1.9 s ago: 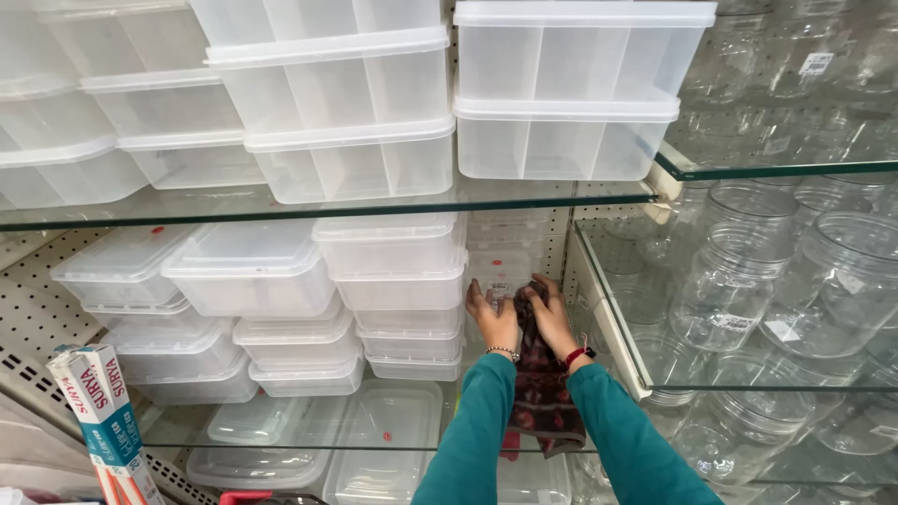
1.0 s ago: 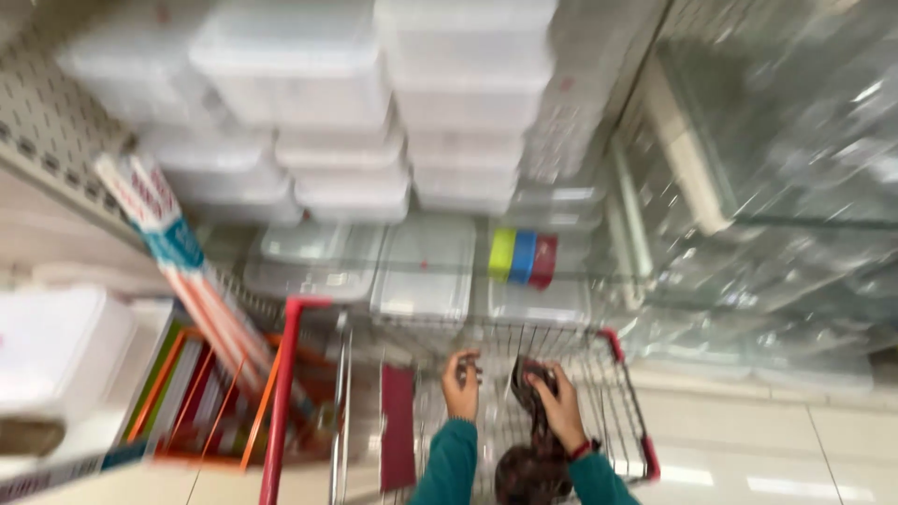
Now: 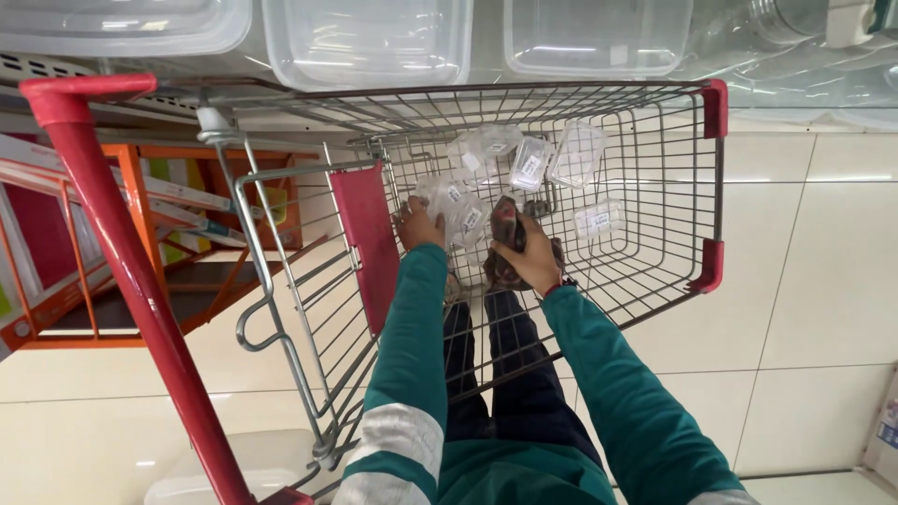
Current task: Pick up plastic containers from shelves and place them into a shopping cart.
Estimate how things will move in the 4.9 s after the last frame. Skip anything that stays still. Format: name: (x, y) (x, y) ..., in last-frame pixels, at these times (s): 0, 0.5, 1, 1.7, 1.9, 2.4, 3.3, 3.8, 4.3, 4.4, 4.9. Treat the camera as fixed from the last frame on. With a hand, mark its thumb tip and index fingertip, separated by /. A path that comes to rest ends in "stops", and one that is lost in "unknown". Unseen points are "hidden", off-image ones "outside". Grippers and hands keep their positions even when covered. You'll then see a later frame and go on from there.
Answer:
dark patterned cloth: (511, 250) (503, 252) (518, 246) (572, 258) (667, 209) outside outside (725, 118) (568, 275) (561, 265) (550, 239)
small clear container with white label: hidden hidden (488, 234) (689, 80) outside outside hidden hidden hidden hidden hidden
clear container with red sticker: hidden hidden hidden hidden hidden hidden hidden hidden (499, 266) (499, 266) (500, 245)
left hand: (441, 213)/(423, 200) (451, 241)/(430, 219) (501, 233)/(494, 205) (687, 165)/(681, 25) (844, 19)/outside outside unknown
right hand: (491, 245)/(514, 213) (497, 240)/(510, 220) (502, 246)/(507, 220) (747, 131)/(601, 147) outside outside unknown

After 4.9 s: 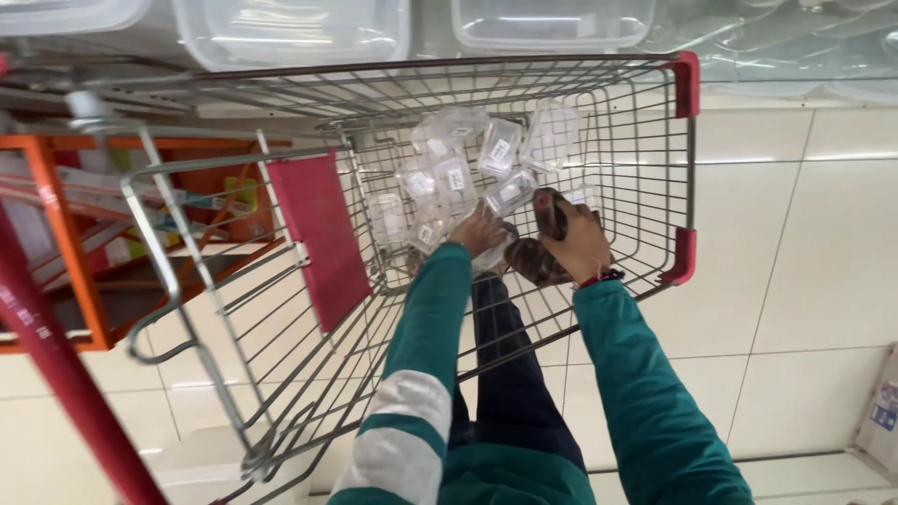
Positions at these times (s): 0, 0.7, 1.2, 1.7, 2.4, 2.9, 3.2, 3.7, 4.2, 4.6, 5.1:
dark patterned cloth: (540, 241) (511, 261) (613, 302) (636, 315) outside hidden outside hidden hidden (752, 219) (688, 280)
clear container with red sticker: (488, 245) (500, 249) (595, 312) outside hidden hidden hidden hidden hidden hidden hidden
left hand: (489, 241)/(505, 231) (478, 214)/(496, 205) (526, 241)/(522, 214) (777, 199)/(747, 129) unknown
right hand: (541, 238)/(557, 199) (499, 289)/(503, 247) (699, 215)/(712, 183) (804, 204)/(710, 188) unknown

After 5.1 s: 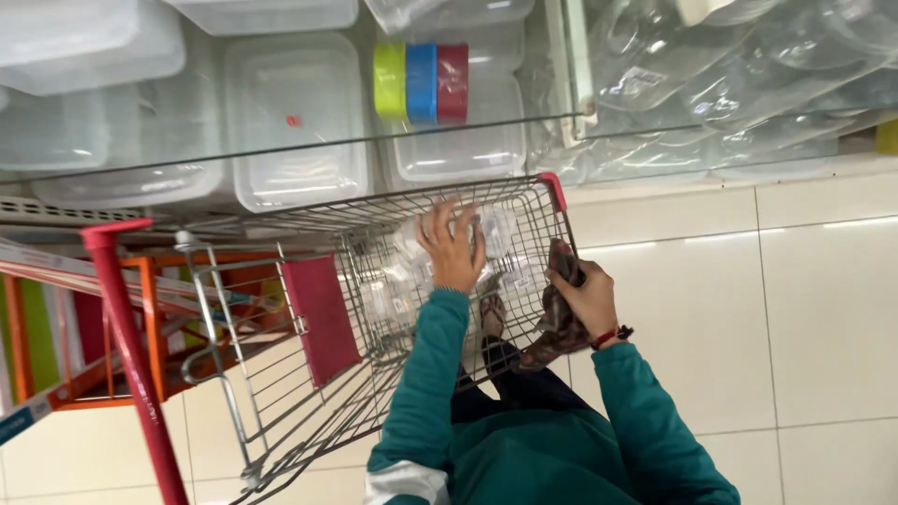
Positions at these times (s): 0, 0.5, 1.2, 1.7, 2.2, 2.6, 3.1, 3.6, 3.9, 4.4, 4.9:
dark patterned cloth: (558, 311) (550, 306) (522, 293) (487, 273) (504, 253) (489, 268) (509, 300) (547, 42) outside outside outside
clear container with red sticker: (491, 231) (498, 230) (483, 233) (470, 255) (428, 248) (446, 224) (461, 172) outside outside outside outside
clear container with red sticker: hidden hidden hidden hidden hidden (456, 247) (468, 202) (459, 4) (445, 80) stops
left hand: (478, 228)/(474, 202) (520, 257)/(492, 214) (483, 234)/(471, 239) (470, 259)/(460, 251) (403, 259)/(392, 234) (403, 232)/(407, 204) (430, 168)/(407, 147) outside (504, 100)/(474, 43) (511, 153)/(485, 50) (497, 146)/(484, 43)
right hand: (551, 276)/(567, 277) (537, 287)/(552, 275) (508, 248)/(527, 232) (495, 273)/(501, 253) (465, 239)/(466, 214) (501, 171)/(487, 172) (559, 172)/(479, 192) outside outside outside outside

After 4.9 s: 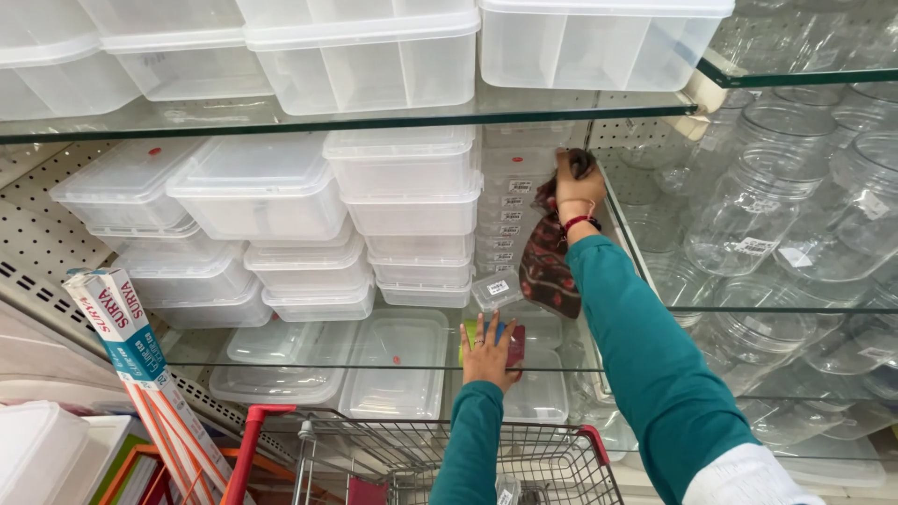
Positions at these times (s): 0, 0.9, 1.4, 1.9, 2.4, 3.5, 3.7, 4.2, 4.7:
dark patterned cloth: (554, 245) (552, 332) (572, 366) (572, 308) (576, 300) outside outside outside outside
clear container with red sticker: (491, 334) (504, 312) (529, 265) (530, 175) (533, 167) hidden hidden hidden hidden
small clear container with white label: hidden hidden hidden hidden hidden outside outside outside (499, 486)
left hand: (519, 376)/(514, 318) (488, 302)/(469, 318) (518, 265)/(477, 247) (531, 187)/(479, 170) (529, 199)/(488, 179) outside outside outside/(493, 502) (499, 496)/(488, 466)
right hand: (550, 156)/(571, 165) (585, 291)/(572, 286) (552, 326)/(549, 334) (567, 203)/(577, 175) (562, 192)/(577, 159) outside/(532, 502) outside/(527, 503) outside/(495, 491) (532, 457)/(524, 462)

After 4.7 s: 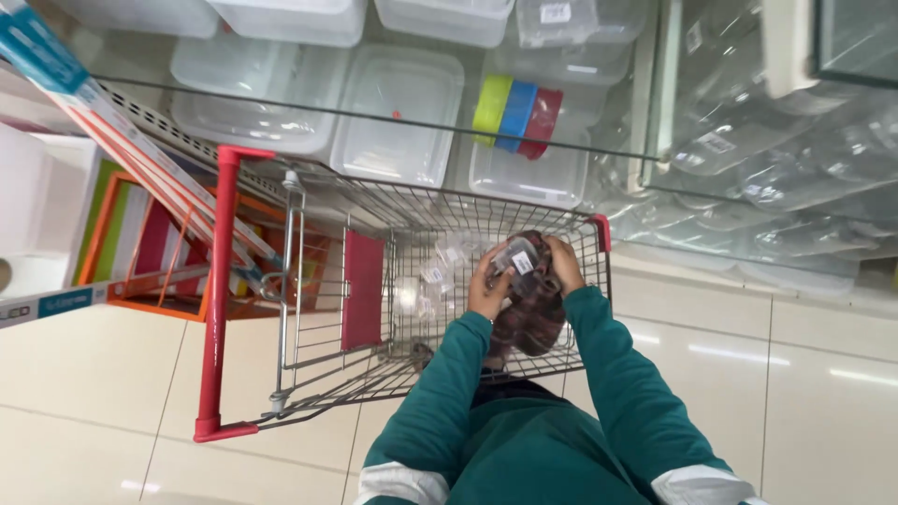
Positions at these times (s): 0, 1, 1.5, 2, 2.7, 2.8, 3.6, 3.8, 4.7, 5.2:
dark patterned cloth: (530, 306) (623, 173) (613, 155) (620, 160) (607, 168) (605, 166) (572, 273) (555, 323) (545, 307) (536, 294)
small clear container with white label: (514, 261) (614, 41) (617, 15) (611, 15) (597, 21) stops
small clear container with white label: (498, 261) (498, 261) (498, 261) (498, 261) (498, 261) (498, 261) (498, 261) (498, 261) (508, 261) (530, 296)
left hand: (513, 270)/(505, 243) (574, 80)/(552, 43) (578, 65)/(542, 21) (581, 46)/(541, 21) (554, 87)/(522, 44) (555, 81)/(523, 38) (510, 219)/(521, 201) (477, 266)/(481, 252) (507, 272)/(496, 263) (523, 288)/(526, 274)
right hand: (548, 236)/(537, 239) (649, 57)/(646, 56) (643, 37)/(655, 27) (633, 77)/(666, 13) (617, 84)/(633, 25) (610, 85)/(632, 26) (600, 246)/(608, 232) (573, 288)/(580, 276) (548, 301)/(555, 286) (554, 277)/(556, 264)

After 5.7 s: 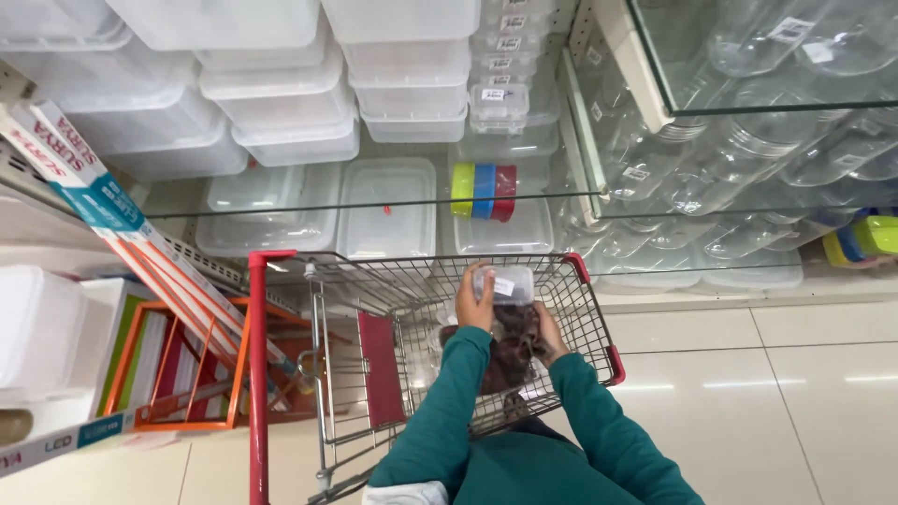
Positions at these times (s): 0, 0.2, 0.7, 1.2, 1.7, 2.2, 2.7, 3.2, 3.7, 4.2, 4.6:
dark patterned cloth: (508, 344) (527, 340) (553, 203) (551, 202) (542, 186) (507, 336) (476, 360) (485, 358) (503, 329) (516, 341) (508, 345)
small clear container with white label: (504, 285) (494, 254) (528, 111) (505, 100) stops
small clear container with white label: hidden hidden hidden hidden hidden hidden (441, 360) (468, 363) (486, 318) (505, 303) (512, 278)
left hand: (492, 271)/(485, 262) (479, 245)/(465, 243) (527, 126)/(500, 94) (516, 123)/(478, 92) (511, 137)/(488, 106) (430, 300)/(431, 284) (436, 375)/(429, 342) (462, 362)/(446, 363) (481, 324)/(472, 314) (480, 300)/(475, 293) (487, 269)/(490, 261)
right hand: (536, 300)/(521, 306) (549, 286)/(534, 281) (565, 131)/(573, 107) (534, 121)/(548, 92) (565, 136)/(576, 122) (516, 303)/(512, 292) (474, 355)/(478, 341) (490, 349)/(494, 336) (508, 315)/(507, 297) (535, 293)/(531, 288) (554, 270)/(530, 264)

